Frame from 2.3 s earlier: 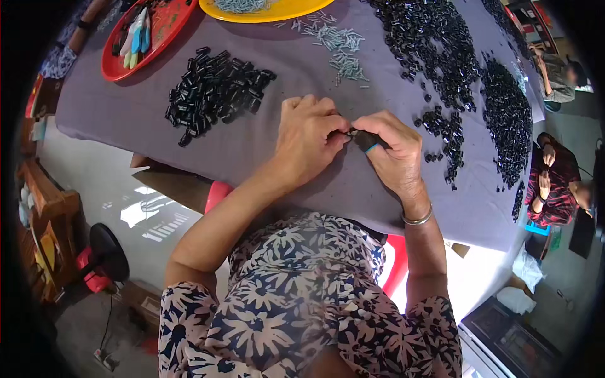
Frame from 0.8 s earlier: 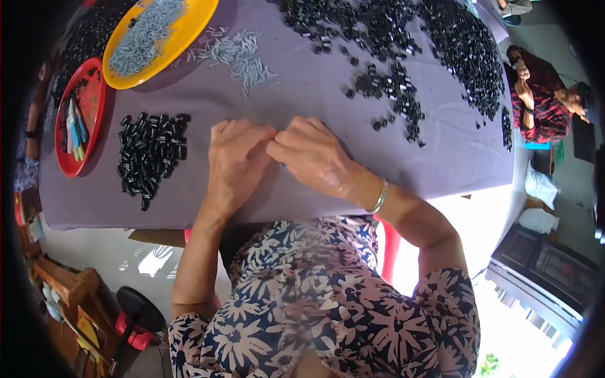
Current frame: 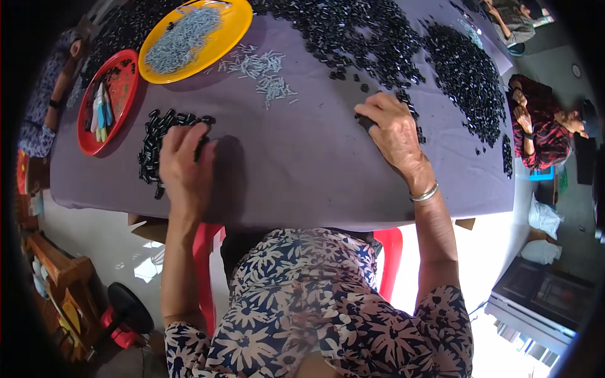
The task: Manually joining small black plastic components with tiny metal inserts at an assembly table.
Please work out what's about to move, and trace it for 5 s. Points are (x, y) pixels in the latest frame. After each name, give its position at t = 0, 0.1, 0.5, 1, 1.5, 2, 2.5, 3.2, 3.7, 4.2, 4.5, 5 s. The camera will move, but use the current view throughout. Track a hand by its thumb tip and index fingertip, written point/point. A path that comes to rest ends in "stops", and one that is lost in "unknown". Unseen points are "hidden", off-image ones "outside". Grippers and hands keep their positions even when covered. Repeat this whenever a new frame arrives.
small black plastic piece: hidden hidden (298, 156) (325, 150) (350, 145) stops
small black plastic piece: hidden hidden hidden hidden hidden hidden hidden (285, 144) (283, 141) (278, 140) (278, 140) (272, 142)
left hand: (206, 143)/(201, 129) (234, 138)/(230, 124) (298, 163)/(294, 145) (283, 160)/(282, 147) (286, 163)/(286, 148) (286, 162)/(286, 148) (291, 160)/(290, 148) (282, 155)/(274, 127) (283, 147)/(280, 139) (281, 146)/(275, 138) (279, 146)/(275, 138) (270, 148)/(273, 137)
right hand: (378, 123)/(362, 109) (378, 124)/(364, 110) (315, 160)/(302, 150) (351, 146)/(344, 138) (370, 102)/(352, 88) (399, 105)/(392, 96) (357, 108)/(354, 102) (304, 144)/(293, 138) (316, 101)/(302, 98) (292, 131)/(282, 130) (289, 131)/(282, 129) (292, 140)/(276, 134)

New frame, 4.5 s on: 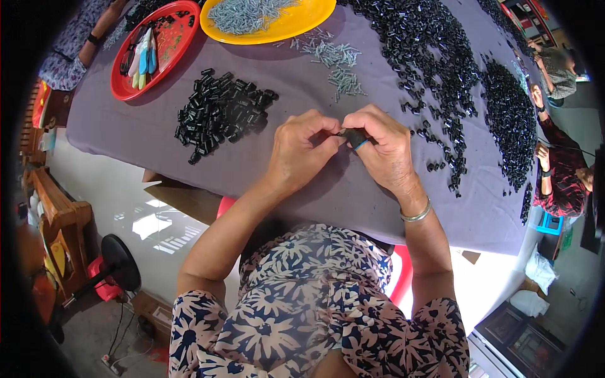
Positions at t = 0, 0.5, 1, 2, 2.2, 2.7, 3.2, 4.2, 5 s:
small black plastic piece: (407, 159) (407, 159) (407, 159) (358, 136) (351, 137) (344, 141) hidden hidden hidden
small black plastic piece: (337, 134) (330, 134) (333, 135) (343, 138) (344, 138) (342, 140) (343, 140) (329, 149) hidden
left hand: (338, 140)/(336, 132) (327, 139)/(334, 130) (333, 139)/(332, 131) (337, 143)/(339, 135) (339, 142)/(341, 133) (337, 145)/(343, 135) (341, 146)/(345, 133) (327, 158)/(347, 121) (292, 135)/(293, 122)
right hand: (352, 129)/(349, 125) (353, 138)/(342, 128) (430, 142)/(422, 129) (368, 138)/(364, 129) (365, 141)/(357, 129) (370, 144)/(352, 133) (370, 147)/(349, 136) (345, 151)/(331, 143) (402, 173)/(398, 161)

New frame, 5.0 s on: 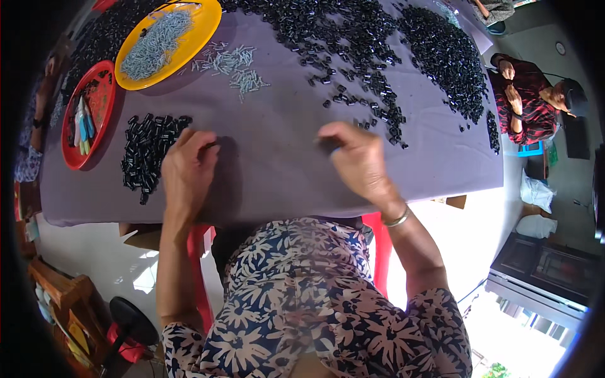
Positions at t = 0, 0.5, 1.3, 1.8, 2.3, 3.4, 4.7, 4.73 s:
small black plastic piece: hidden hidden (263, 145) (241, 133) (239, 130) (237, 126) hidden hidden
tiny gray metal pin: hidden hidden hidden hidden hidden (237, 119) (223, 130) (225, 129)
left hand: (215, 149)/(212, 137) (245, 149)/(242, 134) (259, 146)/(267, 143) (240, 141)/(244, 134) (236, 136)/(239, 129) (233, 132)/(237, 128) (224, 136)/(227, 127) (225, 136)/(228, 128)
right hand: (334, 145)/(322, 135) (367, 109)/(359, 99) (270, 142)/(262, 136) (264, 101)/(251, 98) (264, 92)/(249, 89) (241, 115)/(237, 114) (236, 123)/(229, 118) (239, 124)/(230, 120)

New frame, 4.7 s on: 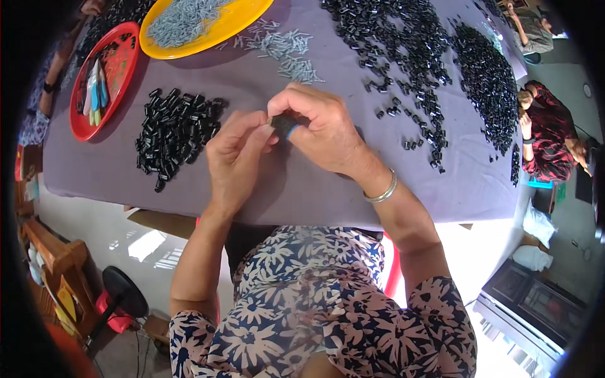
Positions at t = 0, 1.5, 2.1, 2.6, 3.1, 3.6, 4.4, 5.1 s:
tiny gray metal pin: (269, 122) (289, 124) (292, 125) (295, 119) (297, 123) hidden hidden hidden
small black plastic piece: hidden hidden hidden (317, 113) (298, 122) hidden hidden hidden
left hand: (268, 129)/(273, 120) (281, 132)/(283, 125) (282, 133)/(284, 126) (284, 127)/(287, 121) (288, 130)/(288, 121) (279, 133)/(284, 126) (286, 155)/(281, 112) (290, 156)/(284, 104)
right hand: (288, 119)/(280, 113) (416, 84)/(401, 70) (396, 99)/(388, 86) (326, 117)/(316, 111) (320, 123)/(297, 113) (309, 136)/(285, 124) (301, 154)/(298, 153) (295, 147)/(294, 140)

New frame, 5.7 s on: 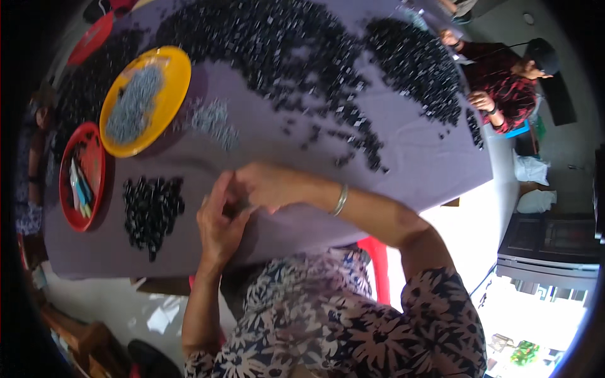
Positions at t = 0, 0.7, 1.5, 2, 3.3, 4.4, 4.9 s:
left hand: (248, 209)/(227, 172) (184, 213)/(179, 205) (239, 199)/(235, 189) (245, 206)/(230, 181) (239, 195)/(228, 175) (242, 198)/(223, 165) (231, 198)/(213, 170)
right hand: (252, 198)/(241, 197) (332, 159)/(320, 153) (335, 137)/(325, 131) (256, 196)/(243, 193) (258, 177)/(251, 177) (261, 183)/(249, 184) (254, 177)/(241, 178)

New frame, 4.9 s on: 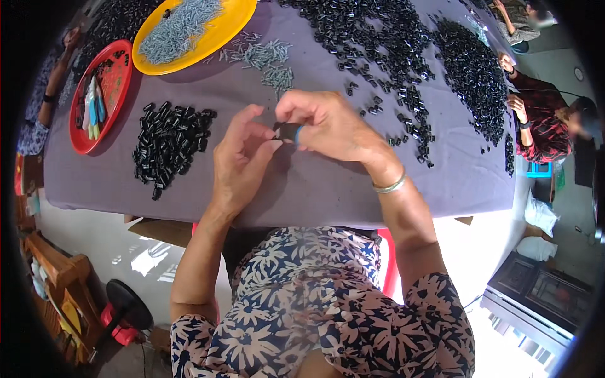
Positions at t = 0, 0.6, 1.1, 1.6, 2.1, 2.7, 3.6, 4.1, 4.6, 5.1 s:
small black plastic piece: (276, 138) (276, 136) (281, 137) (282, 137) (283, 136) (285, 135) (283, 134) (286, 135) (283, 137) (288, 143)
small black plastic piece: hidden hidden hidden hidden (315, 121) (292, 127) (284, 129) (288, 132) (284, 133) (292, 140)
left hand: (270, 145)/(260, 108) (272, 140)/(274, 130) (279, 142)/(279, 132) (281, 141)/(282, 132) (282, 141)/(281, 131) (282, 142)/(280, 127) (283, 141)/(280, 129) (283, 142)/(282, 129) (283, 143)/(270, 107) (286, 148)/(279, 111)
right hand: (305, 128)/(291, 125) (400, 98)/(387, 87) (398, 103)/(389, 92) (388, 97)/(388, 92) (322, 119)/(321, 116) (297, 131)/(295, 128) (305, 128)/(281, 119) (312, 133)/(287, 126) (303, 130)/(288, 124) (306, 136)/(293, 133)

